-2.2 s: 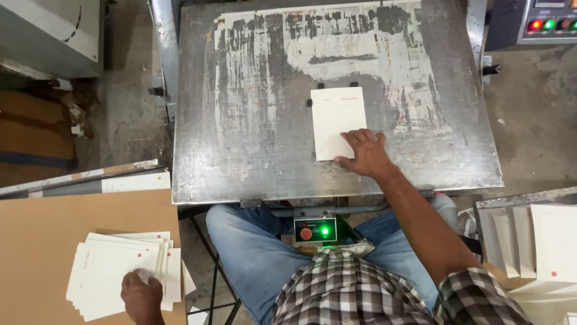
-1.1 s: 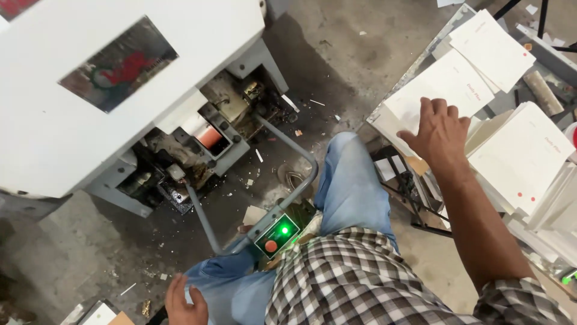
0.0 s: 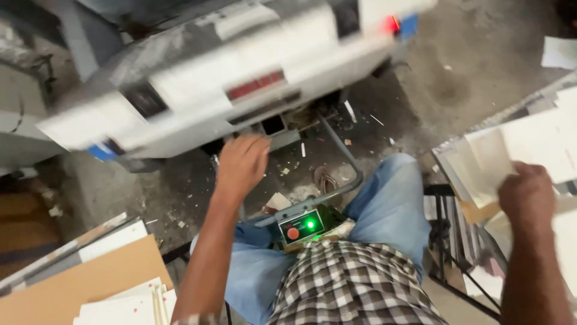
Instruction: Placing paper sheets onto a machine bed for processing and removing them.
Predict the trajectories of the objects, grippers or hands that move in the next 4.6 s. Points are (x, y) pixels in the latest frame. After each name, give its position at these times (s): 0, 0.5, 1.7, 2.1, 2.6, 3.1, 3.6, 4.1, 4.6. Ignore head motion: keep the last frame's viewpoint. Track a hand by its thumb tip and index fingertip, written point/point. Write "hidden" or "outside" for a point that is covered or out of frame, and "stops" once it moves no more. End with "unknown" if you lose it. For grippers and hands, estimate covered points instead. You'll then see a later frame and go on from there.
white printed paper sheet: (245, 20) (272, 122) outside outside stops
white printed paper sheet: (541, 147) hidden (285, 127) (287, 128) (285, 128) hidden hidden hidden (248, 40)
white printed paper sheet: hidden (518, 164) (518, 164) (518, 164) (518, 164) (518, 164) (518, 164) (518, 164) (553, 142)
left hand: (265, 150)/(266, 141) (293, 158)/(290, 145) outside (170, 323)/(157, 318) (193, 304)/(184, 294) (189, 262)/(186, 258) (225, 253)/(223, 242) (228, 248)/(227, 237) (266, 144)/(267, 135)

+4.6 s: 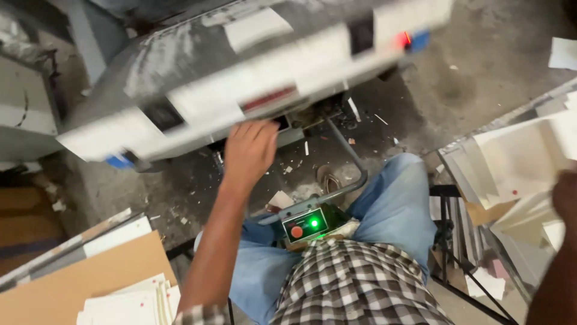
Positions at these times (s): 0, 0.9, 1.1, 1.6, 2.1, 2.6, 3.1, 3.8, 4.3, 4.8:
white printed paper sheet: (258, 29) (201, 167) (66, 247) outside outside stops
white printed paper sheet: (559, 144) (305, 138) (298, 129) (289, 123) (290, 126) (281, 118) hidden hidden hidden (280, 104)
white printed paper sheet: hidden (520, 169) (520, 169) (520, 169) (520, 169) (520, 169) (520, 169) (520, 169) (520, 169) (540, 149)
left hand: (272, 137)/(273, 128) (194, 187)/(197, 175) (75, 280)/(83, 273) (156, 324)/(152, 319) (179, 306)/(168, 300) (188, 294)/(181, 286) (197, 255)/(193, 249) (210, 254)/(206, 247) (232, 216)/(232, 206) (297, 144)/(287, 124)
right hand: (530, 167)/(528, 166) (333, 160)/(320, 149) (322, 160)/(310, 146) (317, 148)/(305, 137) (302, 157)/(303, 134) (283, 129)/(290, 111) (418, 148)/(426, 136) (486, 181)/(505, 161) (485, 182)/(504, 164) (526, 175)/(525, 172)

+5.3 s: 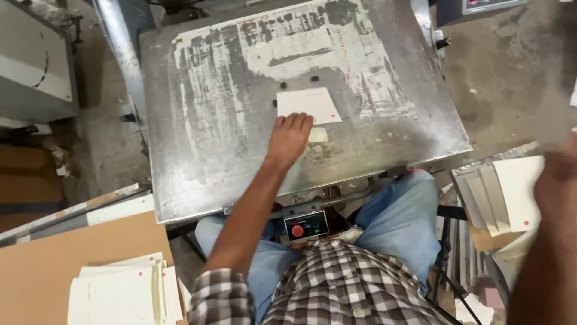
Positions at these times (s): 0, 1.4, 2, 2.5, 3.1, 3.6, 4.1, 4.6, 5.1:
white printed paper sheet: (307, 108) (103, 303) (116, 292) stops
white printed paper sheet: (563, 113) (306, 113) (300, 93) hidden hidden hidden (308, 89) (306, 109) (31, 194)
white printed paper sheet: (520, 192) (520, 192) (520, 192) (520, 192) (520, 192) (520, 192) (566, 172) (434, 146) (321, 123)
left hand: (298, 129)/(307, 118) (150, 303)/(139, 294) (160, 271)/(142, 262) (210, 233)/(205, 222) (227, 230)/(225, 217) (236, 212)/(235, 200) (313, 133)/(309, 120) (299, 133)/(304, 123) (90, 253)/(92, 244)
right hand: (531, 155)/(526, 149) (330, 140)/(319, 132) (303, 113)/(310, 90) (430, 153)/(436, 144) (492, 195)/(519, 181) (499, 194)/(520, 178) (542, 196)/(540, 190) unknown

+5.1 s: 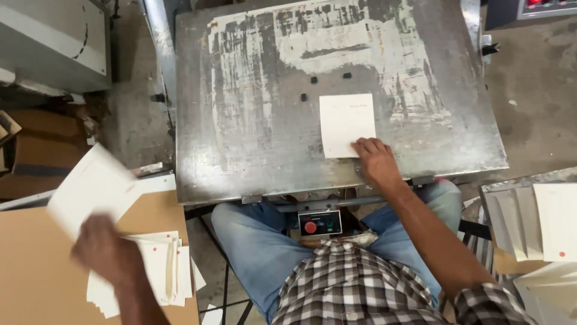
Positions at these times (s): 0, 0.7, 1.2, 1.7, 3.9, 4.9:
white printed paper sheet: (94, 192) (110, 282) (178, 256) (178, 256) (178, 256) hidden
white printed paper sheet: (348, 125) (335, 112) (335, 115) (335, 32) (338, 103) (130, 276)
white printed paper sheet: (557, 222) (557, 222) (557, 222) (557, 222) outside (337, 109)
left hand: (113, 230)/(115, 222) (158, 287)/(146, 277) (167, 275)/(149, 269) (205, 235)/(197, 220) (332, 135)/(338, 124) (158, 279)/(155, 269)
right hand: (364, 163)/(353, 145) (356, 143)/(345, 132) (334, 139)/(343, 118) (355, 93)/(360, 73) outside (358, 142)/(348, 130)

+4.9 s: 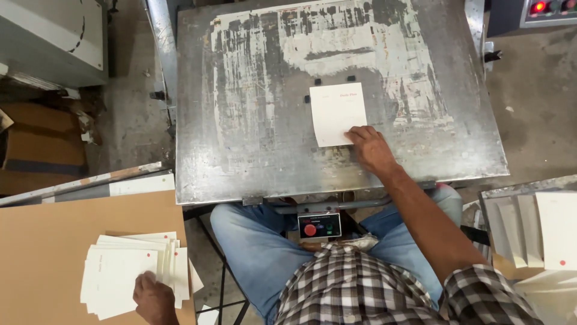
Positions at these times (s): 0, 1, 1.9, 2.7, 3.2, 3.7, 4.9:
white printed paper sheet: (339, 114) (334, 113) hidden hidden (355, 87) (345, 109) (122, 284)
white printed paper sheet: (558, 230) (558, 230) (558, 230) (558, 230) outside hidden (337, 113)
left hand: (155, 283)/(151, 274) (176, 259)/(162, 249) (241, 218)/(241, 206) (252, 210)/(253, 198) (343, 130)/(343, 116) (330, 137)/(338, 126) (155, 283)/(147, 270)
right hand: (359, 146)/(349, 134) (331, 126)/(342, 104) (514, 218)/(560, 207) (534, 225)/(561, 206) (568, 228)/(570, 224) unknown

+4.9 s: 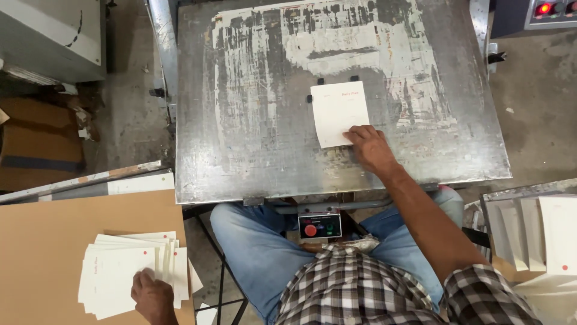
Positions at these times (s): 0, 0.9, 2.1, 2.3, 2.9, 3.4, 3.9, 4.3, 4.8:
white printed paper sheet: (124, 283) (149, 267) (149, 267) (149, 267) (149, 267) (149, 267) (149, 267) hidden hidden
white printed paper sheet: (341, 113) (334, 73) hidden hidden (351, 89) (346, 99) (126, 140) (137, 277) (138, 278)
white printed paper sheet: (561, 235) (561, 235) (561, 235) (561, 235) (561, 235) outside (443, 111) (356, 117) (350, 110)
right hand: (358, 145)/(348, 134) (338, 111)/(341, 71) (532, 215)/(562, 205) (541, 220)/(567, 205) (543, 219)/(574, 206) (569, 224)/(574, 218) (450, 159)/(445, 141) (374, 152)/(362, 138) (368, 142)/(357, 131)

